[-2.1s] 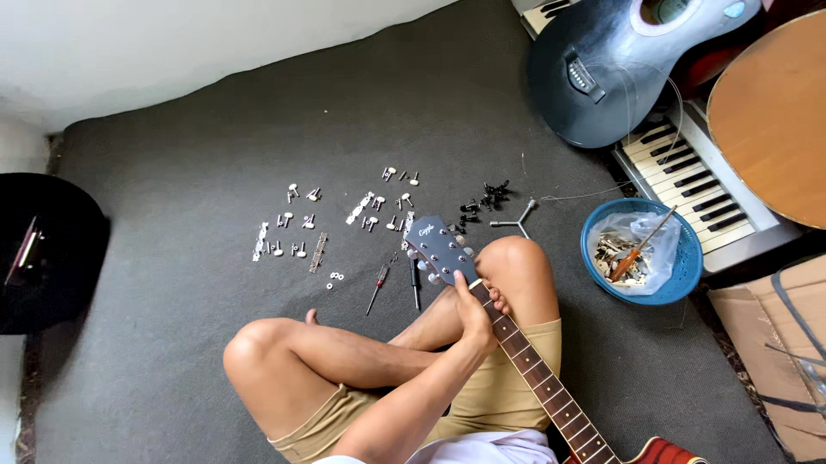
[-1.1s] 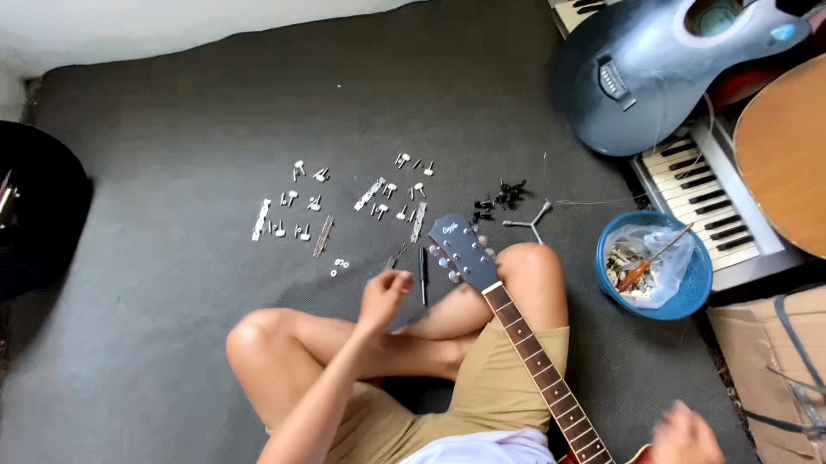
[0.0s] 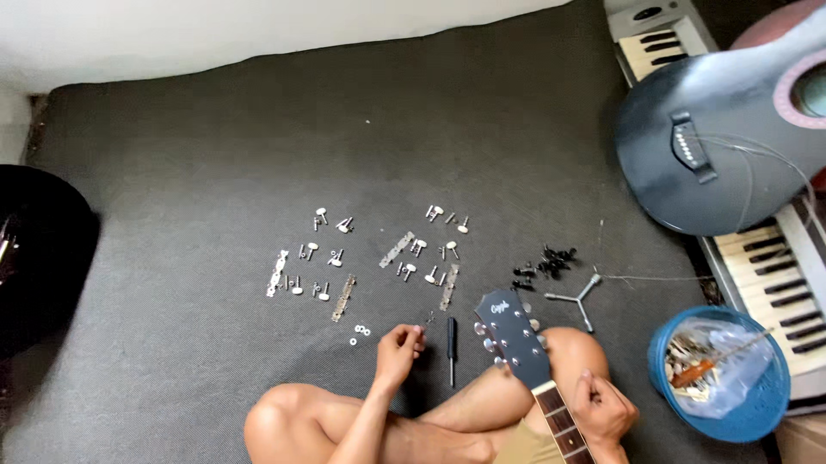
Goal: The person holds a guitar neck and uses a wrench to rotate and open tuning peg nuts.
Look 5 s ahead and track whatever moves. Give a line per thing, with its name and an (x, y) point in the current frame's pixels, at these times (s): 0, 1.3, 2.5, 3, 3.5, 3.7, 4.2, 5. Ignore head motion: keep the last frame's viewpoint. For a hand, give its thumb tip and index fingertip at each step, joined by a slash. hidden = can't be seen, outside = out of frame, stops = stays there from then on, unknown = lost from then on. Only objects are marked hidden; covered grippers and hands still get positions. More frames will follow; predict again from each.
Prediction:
Y-shaped metal socket wrench: (578, 299) (578, 299) (579, 345) (526, 450) outside outside outside (541, 460)
left hand: (418, 329)/(424, 335) (415, 334)/(420, 338) (425, 384)/(434, 387) outside outside outside outside outside
right hand: (593, 372)/(585, 392) (611, 329)/(610, 344) (589, 365)/(582, 351) outside/(543, 448) outside outside outside (549, 459)/(543, 458)

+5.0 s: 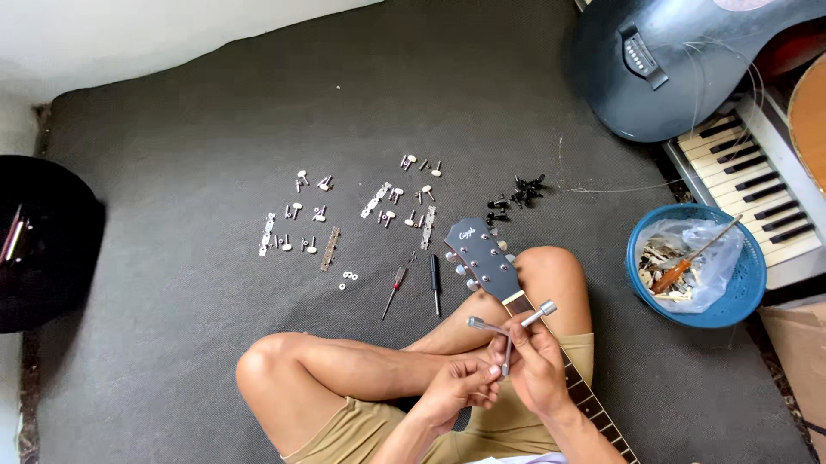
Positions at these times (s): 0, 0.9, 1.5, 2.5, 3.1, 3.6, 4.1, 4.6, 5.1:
Y-shaped metal socket wrench: (510, 334) (512, 332) (486, 269) (474, 271) (467, 276) (472, 286) (480, 279) (481, 287) (491, 276)
red acoustic guitar with dark headstock: (573, 385) (573, 385) (541, 407) (513, 374) (512, 366) (515, 367) (528, 376) (542, 378) (558, 394)
left hand: (499, 370)/(495, 382) (467, 326)/(468, 324) (470, 290)/(470, 282) (481, 284)/(484, 280) (480, 287)/(482, 281) (473, 287)/(476, 284) (490, 289)/(479, 278) (493, 287)/(488, 284) (490, 287)/(490, 284)
right hand: (515, 328)/(509, 329) (522, 321)/(507, 325) (489, 269)/(489, 265) (485, 278)/(488, 274) (480, 279)/(486, 281) (478, 282)/(490, 283) (483, 279)/(493, 276) (488, 283)/(480, 278) (492, 284)/(498, 277)

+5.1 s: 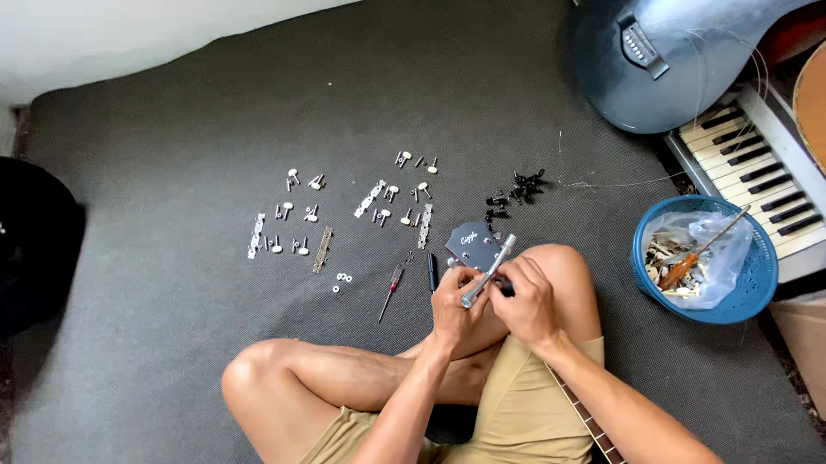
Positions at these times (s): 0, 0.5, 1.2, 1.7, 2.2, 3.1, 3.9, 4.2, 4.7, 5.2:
red acoustic guitar with dark headstock: (568, 392) (567, 393) (566, 364) (573, 375) (567, 375) (567, 376) (566, 379) (565, 379) (555, 373) (550, 361)
left hand: (487, 285)/(487, 282) (487, 284)/(485, 285) (487, 287)/(467, 267) (460, 278)/(455, 272) (507, 315)/(516, 308) (480, 249)/(467, 246) (522, 315)/(525, 310) (510, 314)/(511, 310) (467, 287)/(456, 291) (490, 286)/(487, 278)
right hand: (489, 281)/(496, 274) (490, 275)/(492, 283) (485, 280)/(486, 284) (486, 284)/(489, 284) (490, 284)/(483, 284) (489, 291)/(490, 297) (492, 298)/(489, 295) (481, 295)/(484, 290) (477, 289)/(482, 291) (487, 287)/(486, 291)

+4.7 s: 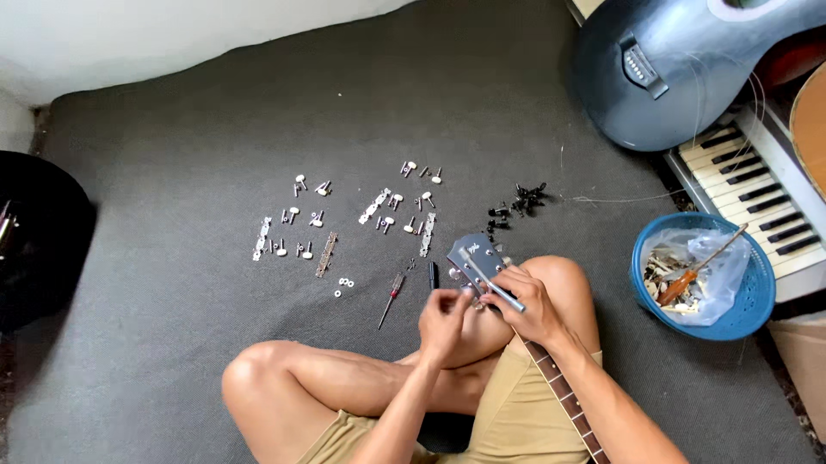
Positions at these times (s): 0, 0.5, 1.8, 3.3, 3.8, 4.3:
left hand: (470, 292)/(459, 296) (493, 291)/(490, 283) (495, 295)/(502, 282) (496, 292)/(491, 286) stops

